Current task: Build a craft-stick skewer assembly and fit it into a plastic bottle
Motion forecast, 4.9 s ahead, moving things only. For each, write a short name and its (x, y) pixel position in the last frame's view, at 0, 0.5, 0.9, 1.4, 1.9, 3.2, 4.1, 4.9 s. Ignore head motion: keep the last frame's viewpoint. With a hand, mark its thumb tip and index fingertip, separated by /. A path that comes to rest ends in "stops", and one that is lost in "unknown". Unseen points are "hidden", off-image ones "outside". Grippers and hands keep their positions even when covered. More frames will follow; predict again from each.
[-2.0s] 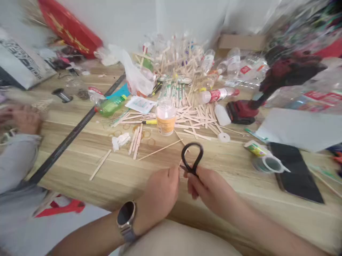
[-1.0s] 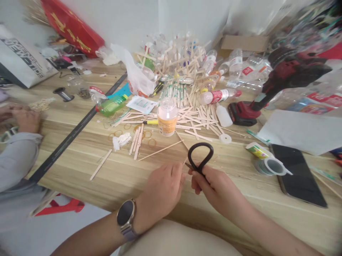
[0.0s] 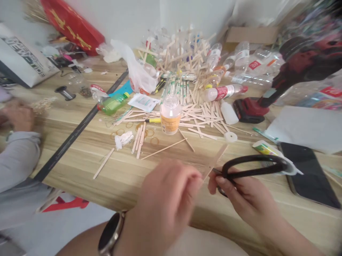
black loop-handled scissors: (239, 175) (232, 177) (228, 176) (239, 198) (222, 175) (216, 184) (217, 187) (215, 170)
wooden craft stick: (210, 169) (204, 174) (202, 172) (195, 166) (188, 161) (194, 165) (195, 166) (196, 160)
left hand: (192, 177)/(193, 180) (202, 174)/(199, 196) (201, 173)/(197, 195) (182, 154)/(177, 173) (187, 168)/(193, 167) (191, 177)/(194, 183) (193, 179)/(196, 182) (190, 176)/(195, 168)
right hand: (214, 176)/(213, 192) (213, 182)/(216, 206) (214, 180)/(215, 200) (217, 181)/(207, 183) (213, 177)/(209, 188) (221, 182)/(207, 173) (229, 182)/(210, 171) (209, 169)/(202, 179)

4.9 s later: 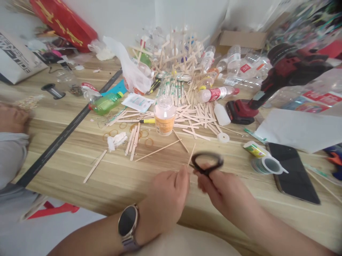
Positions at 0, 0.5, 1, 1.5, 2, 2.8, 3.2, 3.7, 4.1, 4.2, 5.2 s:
black loop-handled scissors: (208, 171) (207, 182) (201, 171) (204, 180) (203, 175) (196, 175) (200, 178) (200, 176) (203, 177) (204, 174) (205, 172)
left hand: (183, 178)/(188, 170) (179, 178)/(187, 166) (178, 176)/(181, 176) (177, 177)/(181, 178) (174, 179)/(180, 174) (176, 170)/(182, 171) (180, 173)/(184, 175) (181, 170)/(185, 175) (180, 171)/(185, 174) (179, 173)/(186, 166) (181, 173)/(186, 166)
right hand: (202, 170)/(195, 181) (194, 169)/(197, 192) (197, 171)/(192, 179) (200, 176)/(193, 173) (195, 176)/(192, 183) (198, 169)/(190, 174) (200, 174)/(193, 178) (202, 173)/(193, 176) (202, 172)/(192, 176) (194, 171)/(195, 190) (197, 169)/(193, 181)

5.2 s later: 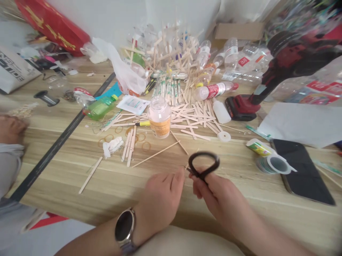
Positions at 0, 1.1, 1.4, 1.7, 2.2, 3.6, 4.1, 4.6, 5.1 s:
black loop-handled scissors: (206, 177) (235, 173) (218, 179) (210, 191) (211, 190) (202, 173) (200, 170) (202, 178) (200, 179)
wooden craft stick: (186, 167) (179, 163) (184, 170) (184, 173) (185, 174) (183, 165) stops
left hand: (180, 180)/(185, 171) (176, 166)/(182, 180) (183, 174)/(186, 189) (184, 179)/(185, 199) (185, 181)/(184, 200) (177, 177)/(181, 178) (178, 175)/(181, 178) (180, 174)/(184, 179) (176, 175)/(180, 181)
right hand: (197, 175)/(193, 188) (216, 175)/(212, 188) (213, 180)/(199, 179) (216, 186)/(198, 177) (217, 184)/(200, 175) (195, 171)/(194, 186) (194, 173)/(192, 182) (198, 173)/(192, 174) (195, 175)/(189, 174)

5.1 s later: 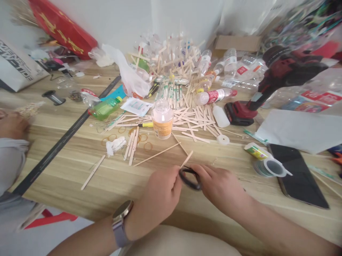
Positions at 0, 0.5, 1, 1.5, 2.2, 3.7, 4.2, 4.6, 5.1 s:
black loop-handled scissors: (200, 178) (201, 175) (204, 184) (201, 171) (208, 186) (209, 187) (202, 180) (201, 176) (200, 174)
wooden craft stick: (183, 165) (183, 164) (184, 165) (184, 163) (184, 168) (187, 172) (188, 170) (185, 168) (184, 166)
left hand: (177, 174)/(180, 180) (175, 175)/(178, 181) (175, 176)/(178, 180) (177, 169)/(180, 172) (185, 173)/(190, 184) (183, 186)/(187, 190) (180, 184)/(183, 187) (177, 181)/(181, 186) (176, 179)/(180, 184)
right hand: (195, 175)/(189, 174) (190, 174)/(190, 187) (189, 172)/(190, 191) (193, 171)/(193, 185) (211, 177)/(198, 174) (215, 180)/(200, 180) (202, 180)/(197, 185) (194, 176)/(196, 191) (192, 175)/(195, 192)

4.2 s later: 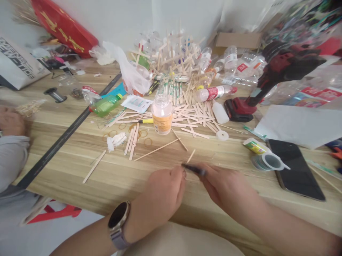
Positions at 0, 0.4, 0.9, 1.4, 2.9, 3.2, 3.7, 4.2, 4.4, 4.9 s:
black loop-handled scissors: (201, 173) (200, 168) (199, 167) (198, 166) (217, 162) (208, 164) (203, 165) (211, 151) (212, 151) (204, 164)
left hand: (179, 176)/(182, 180) (176, 174)/(180, 179) (175, 172)/(179, 177) (177, 170)/(180, 175) (185, 168)/(184, 184) (185, 170)/(183, 187) (186, 168)/(187, 184) stops
right hand: (200, 172)/(195, 177) (193, 169)/(195, 183) (190, 167)/(194, 184) (192, 167)/(191, 181) (204, 167)/(201, 177) (197, 167)/(199, 179) (196, 165)/(198, 177) (197, 160)/(200, 175) (198, 161)/(201, 176) (198, 163)/(200, 177)

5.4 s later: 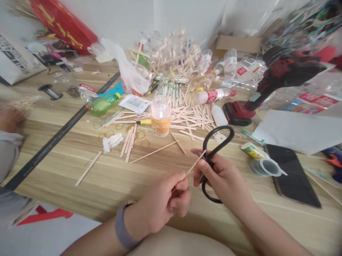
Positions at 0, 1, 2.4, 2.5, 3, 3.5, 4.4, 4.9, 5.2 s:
black loop-handled scissors: (211, 160) (202, 167) (208, 159) (196, 173) (213, 157) (202, 181) (211, 185) (214, 191) (215, 198)
wooden craft stick: (192, 168) (188, 169) (187, 170) (189, 170) (186, 167) (177, 165) (180, 178) (186, 177) (187, 178)
left hand: (184, 172)/(177, 189) (183, 175)/(182, 192) (184, 176)/(184, 192) (184, 177)/(183, 194) (182, 173)/(185, 190) (189, 171)/(191, 175) (182, 183)/(185, 177) (182, 182)/(180, 196) (186, 184)/(182, 202)
right hand: (199, 157)/(195, 157) (193, 168)/(198, 182) (196, 166)/(198, 179) (193, 170)/(194, 181) (201, 160)/(204, 179) (179, 185)/(174, 175) (203, 198)/(210, 206) (211, 185)/(202, 185) (219, 192)/(201, 182)

